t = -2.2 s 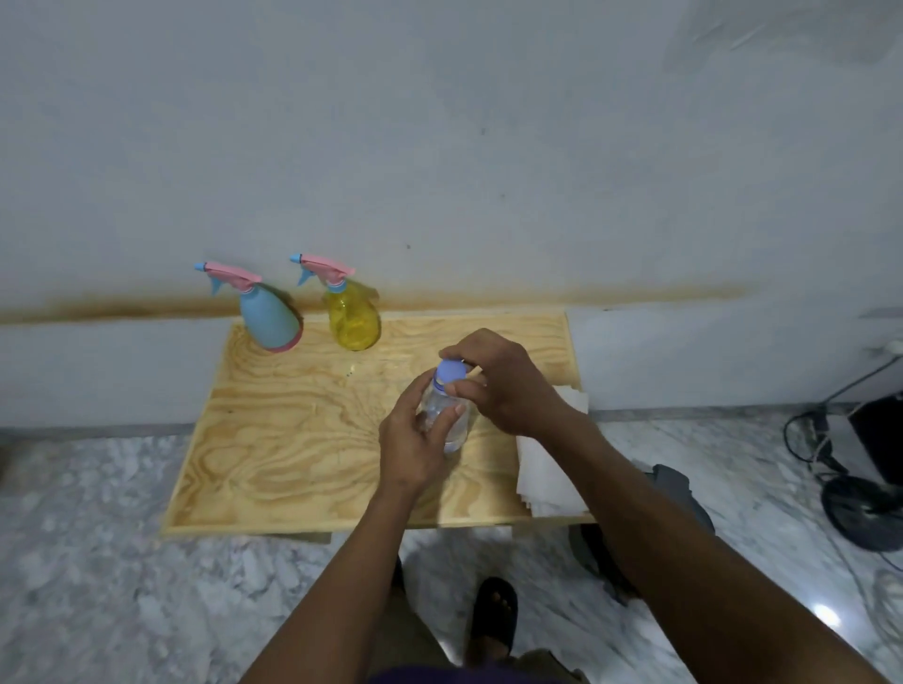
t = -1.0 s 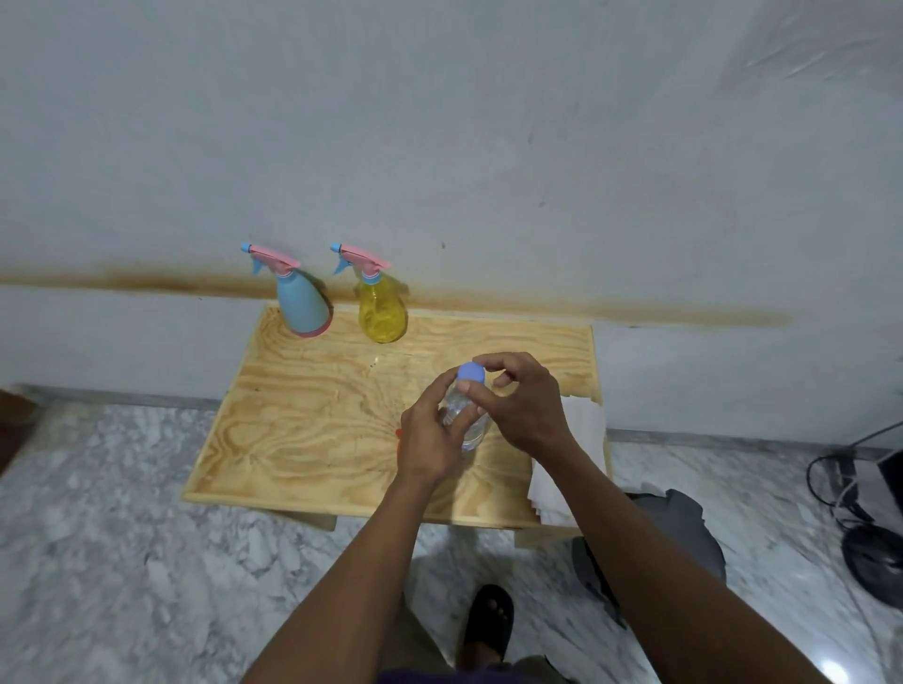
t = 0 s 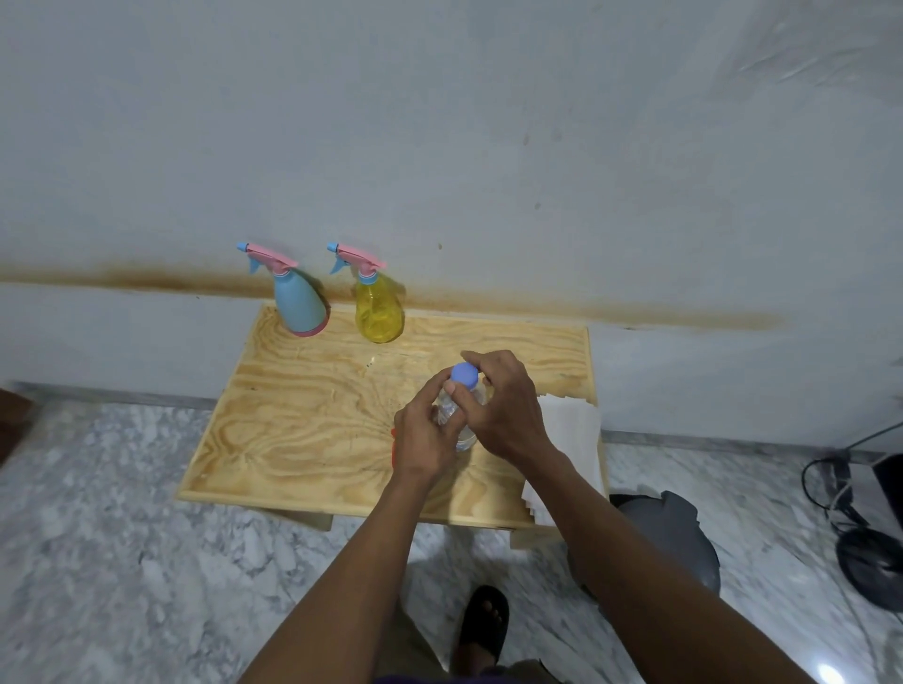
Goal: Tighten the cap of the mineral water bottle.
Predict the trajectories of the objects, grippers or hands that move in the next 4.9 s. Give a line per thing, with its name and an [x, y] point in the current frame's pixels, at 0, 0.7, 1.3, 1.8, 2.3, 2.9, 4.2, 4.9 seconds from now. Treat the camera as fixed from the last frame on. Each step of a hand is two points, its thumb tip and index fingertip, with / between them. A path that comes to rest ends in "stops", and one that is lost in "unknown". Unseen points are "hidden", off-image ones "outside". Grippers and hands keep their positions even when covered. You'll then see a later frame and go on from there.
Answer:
clear plastic water bottle: [459, 412] [459, 412] [458, 410] [458, 408] [459, 409] [466, 402] [543, 289] [543, 293]
blue bottle cap: [464, 375] [465, 375] [465, 376] [466, 375] [467, 376] [482, 365] [558, 248] [556, 250]
red plastic funnel: [394, 444] [407, 441] [416, 439] [408, 425] [382, 408] [387, 375] [481, 336] [481, 332]
left hand: [465, 407]/[457, 371] [469, 410]/[455, 372] [408, 419]/[386, 441] [422, 424]/[418, 444] [397, 411]/[373, 388] [387, 360]/[380, 352] [489, 328]/[480, 322] [495, 326]/[477, 316]
right hand: [451, 385]/[461, 365] [453, 388]/[461, 370] [451, 388]/[467, 365] [451, 388]/[467, 365] [450, 388]/[471, 370] [468, 373]/[487, 354] [543, 257]/[566, 242] [546, 279]/[576, 259]

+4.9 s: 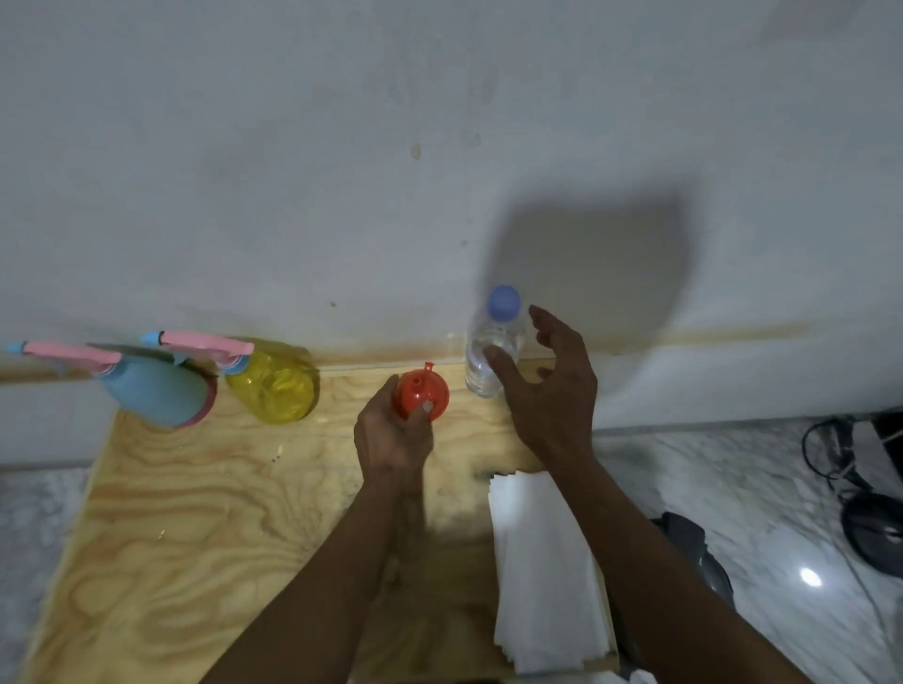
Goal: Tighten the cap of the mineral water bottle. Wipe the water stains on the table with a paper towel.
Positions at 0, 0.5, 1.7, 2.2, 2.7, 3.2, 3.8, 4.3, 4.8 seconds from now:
white paper towel sheet: [545, 571] [545, 571] [545, 571] [545, 571] [545, 571] [544, 570] [562, 576] [543, 579] [545, 571]
left hand: [433, 402]/[409, 383] [438, 578]/[430, 541] [448, 638]/[423, 596] stops
right hand: [492, 349]/[535, 309] [552, 566]/[565, 543] [554, 581]/[554, 586] [555, 581]/[561, 588] [546, 590]/[554, 590] [542, 593]/[553, 595] [572, 582]/[571, 584] [555, 579]/[569, 565] [581, 557]/[578, 543]

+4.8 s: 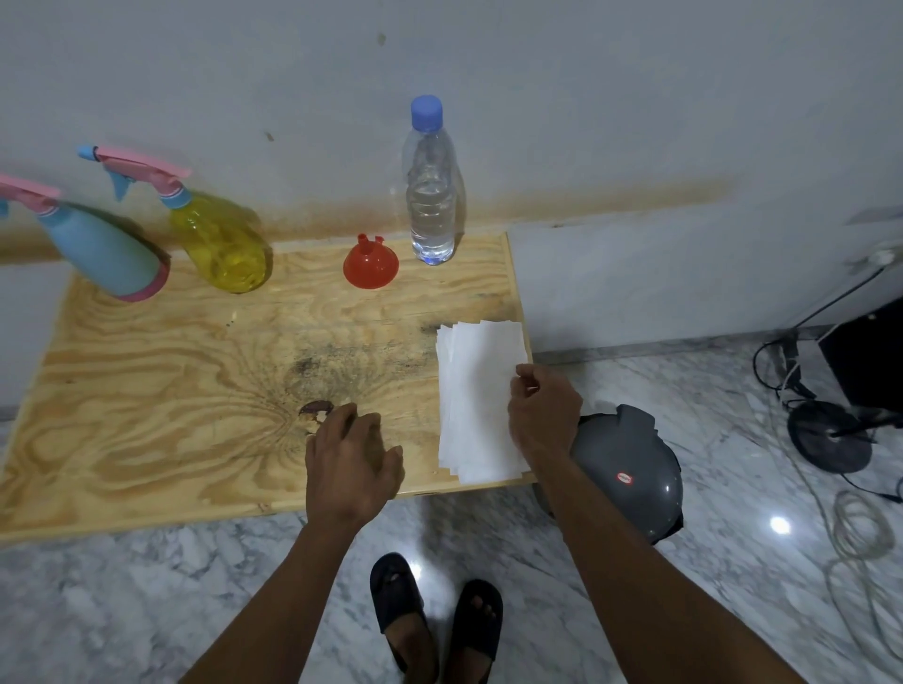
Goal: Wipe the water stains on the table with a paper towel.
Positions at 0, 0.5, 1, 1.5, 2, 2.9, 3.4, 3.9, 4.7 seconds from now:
white paper towel sheet: [487, 395] [473, 384] [374, 391] [330, 314] [227, 309] [109, 375] [258, 348] [334, 396] [112, 437]
left hand: [395, 452]/[375, 426] [398, 453]/[376, 428] [264, 445]/[260, 419] [82, 423]/[79, 398] [87, 425]/[80, 397] [47, 441]/[51, 406] [64, 442]/[66, 420] [65, 450]/[64, 423] [53, 469]/[54, 432]
right hand: [519, 378]/[517, 369] [502, 356]/[508, 343] [388, 371]/[390, 350] [315, 341]/[344, 310] [207, 335]/[241, 304] [90, 414]/[109, 376] [229, 382]/[266, 345] [290, 427]/[338, 409] [100, 493]/[116, 444]

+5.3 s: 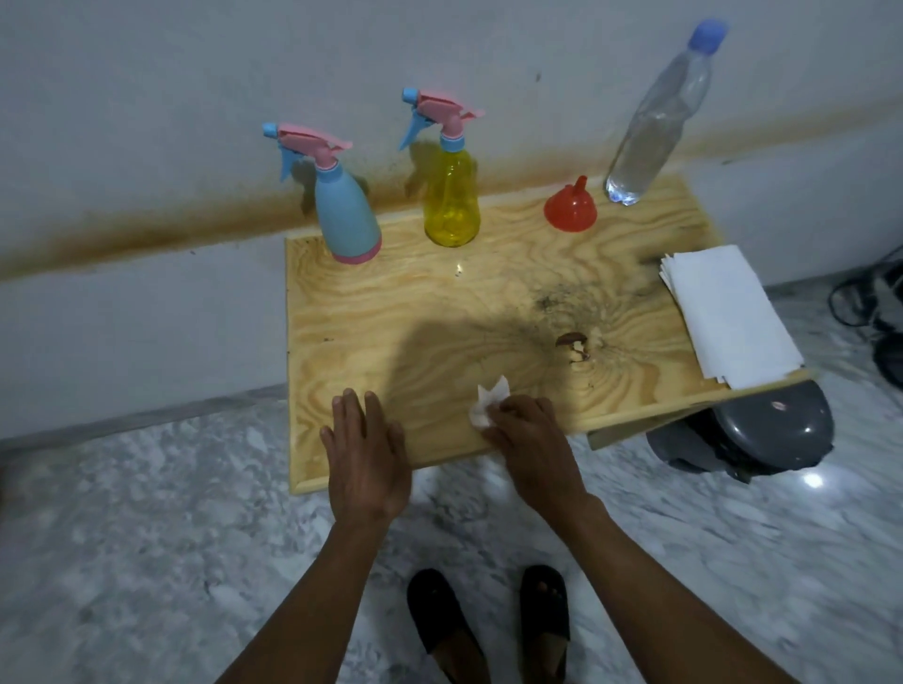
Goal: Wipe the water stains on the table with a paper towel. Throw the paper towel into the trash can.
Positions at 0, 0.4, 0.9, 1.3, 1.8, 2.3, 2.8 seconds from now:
white paper towel sheet: [490, 402] [611, 410] outside outside outside outside outside
left hand: [390, 425]/[369, 400] [462, 417]/[447, 420] outside/[899, 391] outside outside outside outside/[902, 353]
right hand: [494, 435]/[487, 419] [606, 410]/[606, 413] outside outside outside outside outside

